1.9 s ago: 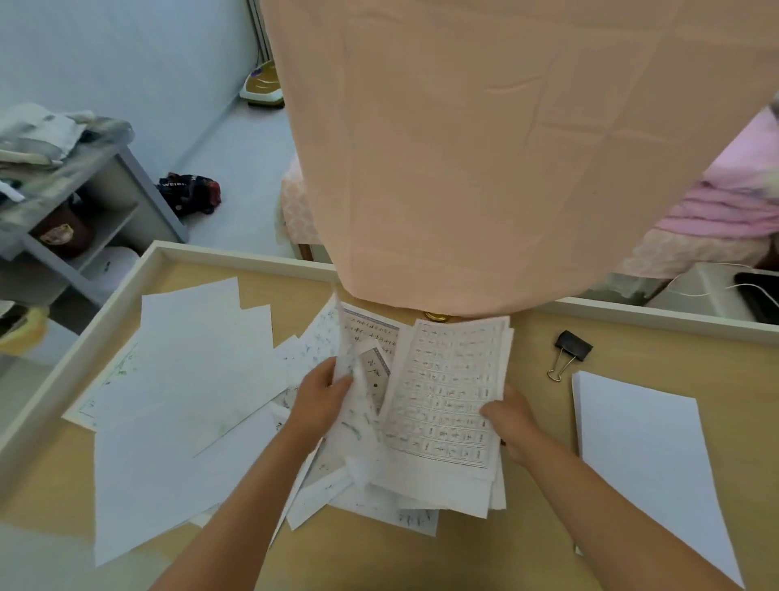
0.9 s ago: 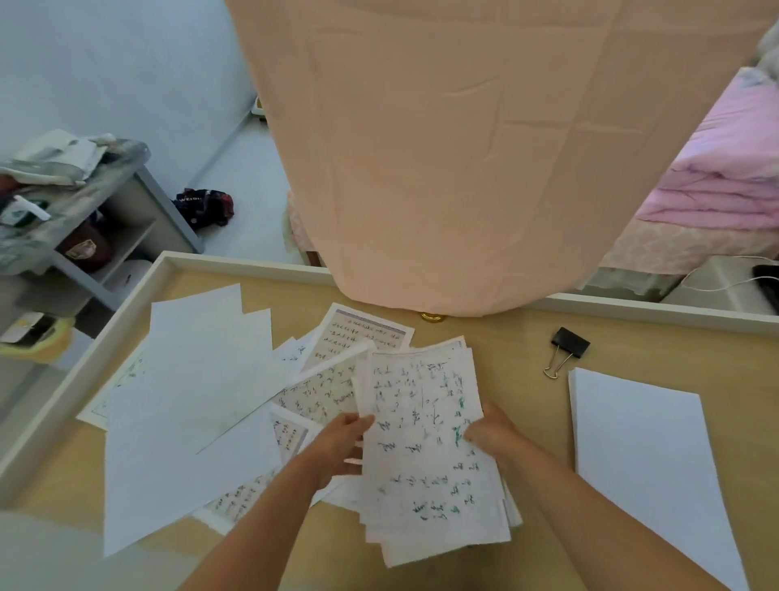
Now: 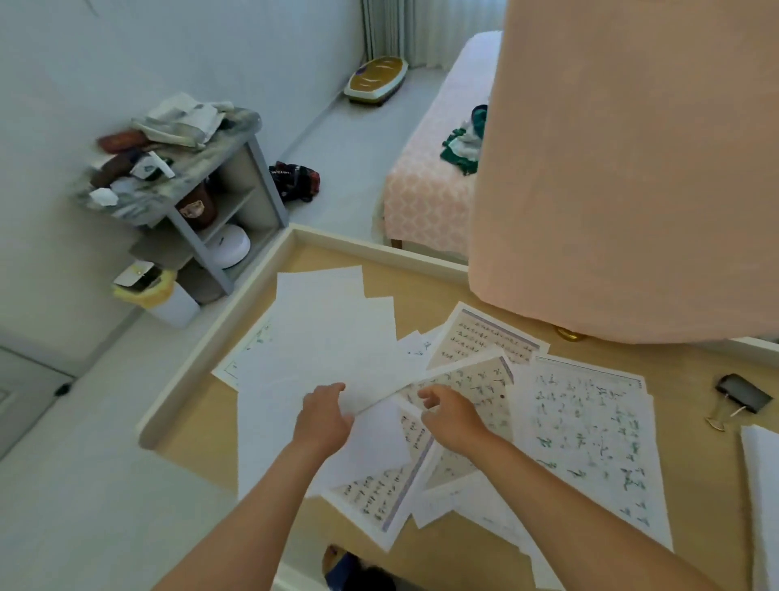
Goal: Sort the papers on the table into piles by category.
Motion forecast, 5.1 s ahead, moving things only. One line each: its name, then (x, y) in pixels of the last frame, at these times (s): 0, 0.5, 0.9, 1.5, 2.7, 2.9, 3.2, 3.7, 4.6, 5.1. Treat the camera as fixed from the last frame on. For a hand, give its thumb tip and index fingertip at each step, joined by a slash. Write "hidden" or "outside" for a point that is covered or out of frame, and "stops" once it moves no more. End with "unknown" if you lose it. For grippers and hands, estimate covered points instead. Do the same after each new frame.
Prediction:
cream-topped bunch of sheets: (353, 359) (329, 365) (330, 352) (342, 377) (372, 420) (371, 423) (367, 420) (333, 432) (344, 430) (307, 455)
cream sheet with green handwriting: hidden hidden hidden hidden (282, 457) (281, 461) (281, 453) (277, 463) (288, 470) (294, 544)
left hand: (351, 410)/(339, 382) (264, 438)/(247, 377) (279, 425)/(264, 390) (274, 420)/(270, 410) (303, 422)/(290, 380) (302, 436)/(286, 382) (295, 418)/(285, 407) (256, 451)/(251, 446) (266, 484)/(267, 481) (264, 509)/(266, 487)
right hand: (428, 412)/(420, 392) (351, 385)/(395, 344) (390, 367)/(390, 368) (391, 428)/(391, 424) (427, 437)/(417, 420) (420, 440)/(419, 420) (415, 429)/(415, 418) (390, 409)/(389, 409) (403, 389)/(398, 397) (336, 403)/(340, 400)

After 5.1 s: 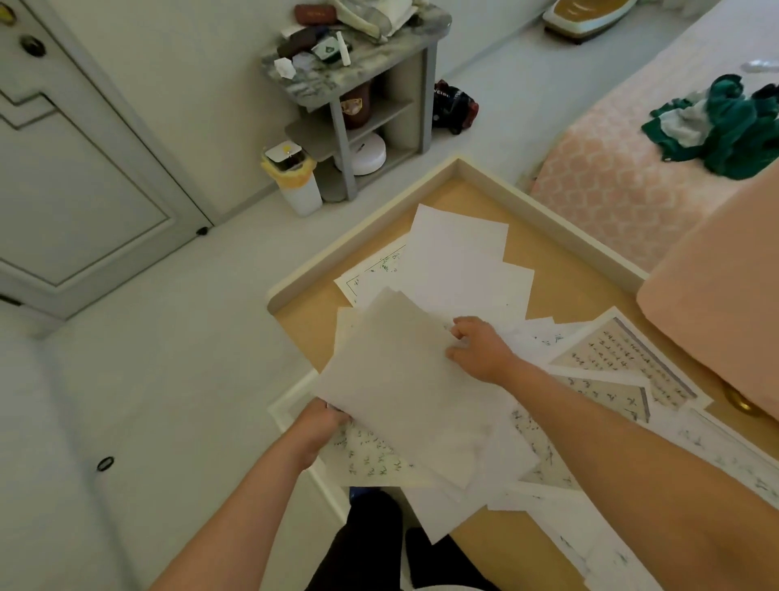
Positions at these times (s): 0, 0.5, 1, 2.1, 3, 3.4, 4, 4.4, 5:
cream-topped bunch of sheets: (411, 390) (433, 393) (404, 424) (402, 352) (591, 446) (583, 418) (547, 363) (541, 376) (561, 405)
cream sheet with green handwriting: (371, 457) (355, 403) hidden hidden hidden hidden hidden hidden hidden
purple-bordered calligraphy sheet: (627, 359) (627, 359) (627, 359) (627, 359) (627, 359) (627, 359) (627, 359) (627, 359) (634, 343)
left hand: (358, 415)/(360, 396) (356, 437)/(362, 435) (353, 424)/(349, 408) (367, 336)/(358, 328) (530, 383)/(528, 358) (514, 359)/(516, 372) (500, 350)/(502, 345) (477, 353)/(487, 352) (529, 377)/(535, 370)
right hand: (450, 354)/(456, 353) (479, 375)/(479, 367) (442, 410)/(437, 394) (438, 351)/(449, 347) (632, 505)/(645, 499) (631, 474)/(638, 456) (594, 424)/(631, 426) (599, 415)/(616, 398) (599, 445)/(629, 430)

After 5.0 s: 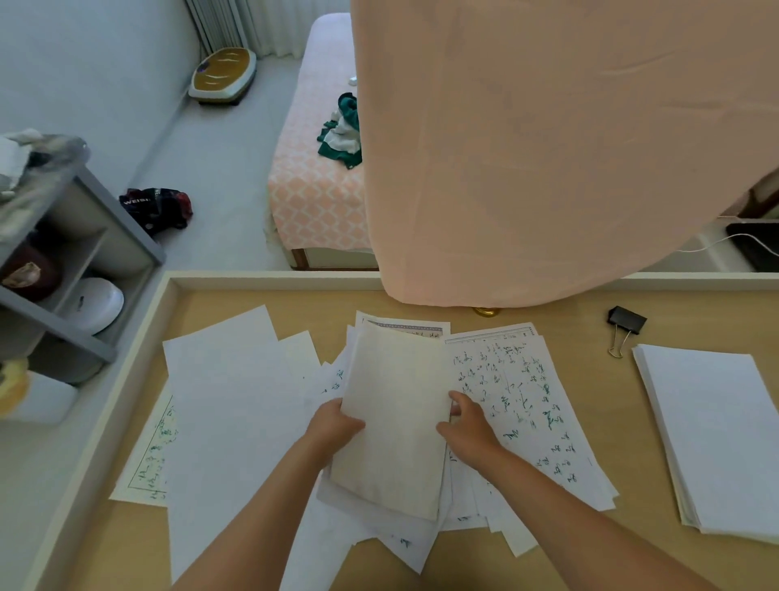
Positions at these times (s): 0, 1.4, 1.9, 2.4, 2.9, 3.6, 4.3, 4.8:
stack of handwritten sheets: (517, 408) (517, 408) (517, 408) (517, 408) (517, 408) (517, 408) (517, 408) (559, 316)
cream-topped bunch of sheets: (396, 420) (308, 466) (308, 416) (339, 413) (325, 409) (500, 422) (521, 440) (546, 421)
purple-bordered calligraphy sheet: (408, 327) (274, 365) (282, 293) (347, 318) hidden hidden hidden hidden
left hand: (357, 425)/(359, 412) (249, 480)/(245, 460) (248, 434)/(239, 407) (288, 408)/(251, 379) (272, 402)/(233, 379) (449, 408)/(448, 397) (493, 410)/(450, 413) (519, 406)/(516, 387)
right hand: (438, 424)/(448, 392) (349, 433)/(366, 418) (355, 417)/(360, 399) (368, 416)/(389, 367) (361, 413)/(374, 374) (555, 419)/(548, 391) (572, 420)/(562, 415) (595, 418)/(591, 395)

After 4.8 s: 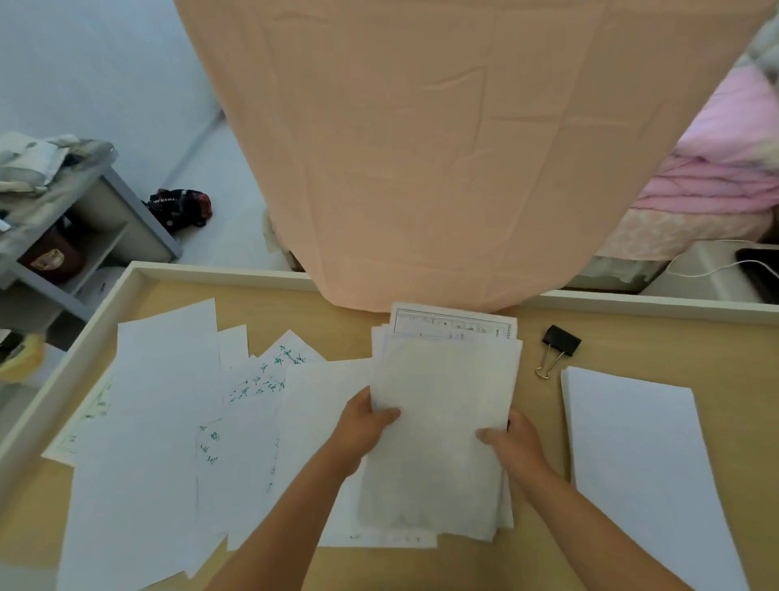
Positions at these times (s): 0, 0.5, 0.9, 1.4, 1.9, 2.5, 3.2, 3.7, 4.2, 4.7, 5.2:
stack of handwritten sheets: (450, 327) (448, 372) hidden hidden hidden hidden hidden hidden hidden hidden hidden
cream-topped bunch of sheets: (438, 433) (444, 410) (444, 403) (477, 408) (645, 482) (654, 484) (616, 448) stops
bunch of white sheets: (319, 420) (319, 420) (319, 420) (319, 420) (319, 420) (319, 420) (319, 420) (319, 420) (300, 441) (270, 431) (246, 462)
left hand: (396, 412)/(399, 393) (406, 374)/(376, 338) (392, 330)/(384, 315) (419, 402)/(421, 375) (597, 457)/(588, 432) (633, 475)/(591, 434) (355, 438)/(350, 416) (269, 462)/(242, 440) (225, 458)/(239, 437) (204, 455)/(214, 430) (187, 503)/(190, 484)
right hand: (479, 434)/(482, 411) (490, 405)/(518, 373) (502, 405)/(507, 380) (529, 445)/(538, 405) (724, 492)/(708, 452) (720, 498)/(720, 482) (433, 450)/(424, 438) (341, 456)/(370, 430) (352, 426)/(365, 371) (317, 424)/(320, 393) (348, 403)/(338, 405)

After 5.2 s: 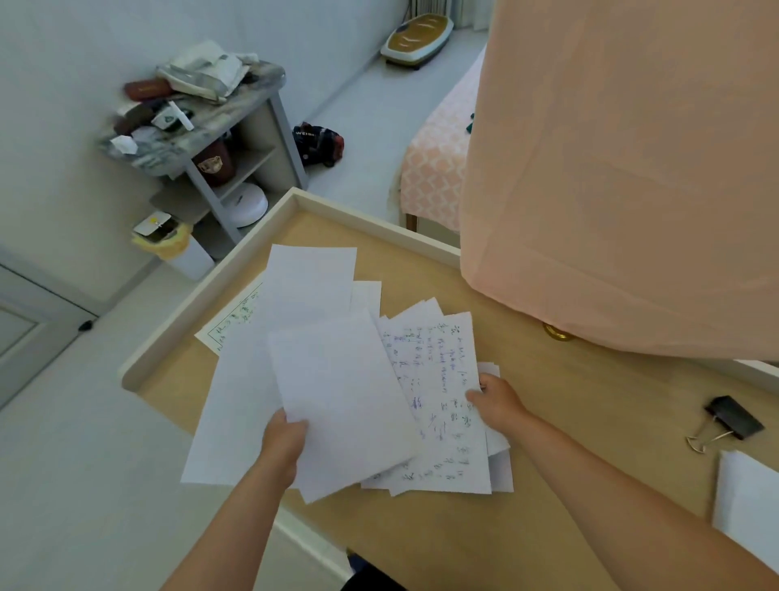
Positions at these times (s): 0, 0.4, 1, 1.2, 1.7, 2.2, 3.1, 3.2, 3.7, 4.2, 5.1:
bunch of white sheets: (353, 408) (411, 419) (423, 448) (420, 451) (416, 457) (391, 442) (359, 498) (351, 511) (351, 507) (348, 504) (333, 373)
left hand: (305, 426)/(309, 410) (360, 432)/(357, 419) (287, 443)/(261, 417) (270, 459)/(224, 455) (226, 452)/(212, 455) (300, 442)/(307, 434) (316, 518)/(313, 521) (308, 520)/(302, 518) (300, 521)/(285, 519) (296, 519)/(292, 501) (278, 363)/(266, 338)
right hand: (470, 394)/(459, 392) (446, 401)/(443, 389) (440, 410)/(442, 365) (438, 412)/(440, 377) (428, 428)/(444, 395) (429, 427)/(423, 419) (382, 470)/(390, 424) (376, 479)/(379, 452) (400, 443)/(388, 412) (388, 455)/(386, 419) (376, 357)/(382, 341)

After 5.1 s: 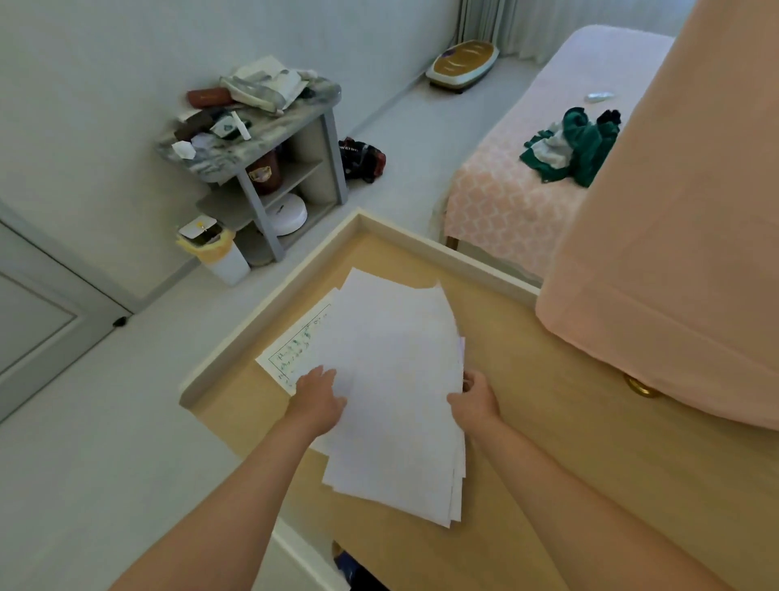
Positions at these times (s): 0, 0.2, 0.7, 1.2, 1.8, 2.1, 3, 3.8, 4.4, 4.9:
bunch of white sheets: (396, 408) (393, 403) (374, 418) (345, 486) (412, 490) (476, 489) (588, 515) (645, 540) (767, 524) outside
blank white sheet: (365, 292) (365, 292) (345, 299) (275, 378) (363, 364) (439, 361) (552, 374) (682, 391) hidden hidden
bordered sheet with green writing: (296, 347) (296, 347) (305, 398) (269, 504) (311, 530) (374, 504) (484, 533) hidden hidden hidden
left hand: (344, 394)/(329, 364) (334, 397)/(320, 360) (308, 423)/(300, 387) (283, 500)/(277, 502) (344, 474)/(343, 464) (376, 475)/(389, 433) (481, 382)/(488, 410) (594, 481)/(566, 439) (734, 486)/(694, 430) (734, 485)/(706, 428)
right hand: (451, 399)/(455, 380) (441, 389)/(447, 372) (398, 405)/(425, 360) (378, 463)/(381, 402) (444, 437)/(446, 419) (512, 424)/(508, 409) (617, 443)/(614, 429) (705, 518)/(712, 488) outside outside

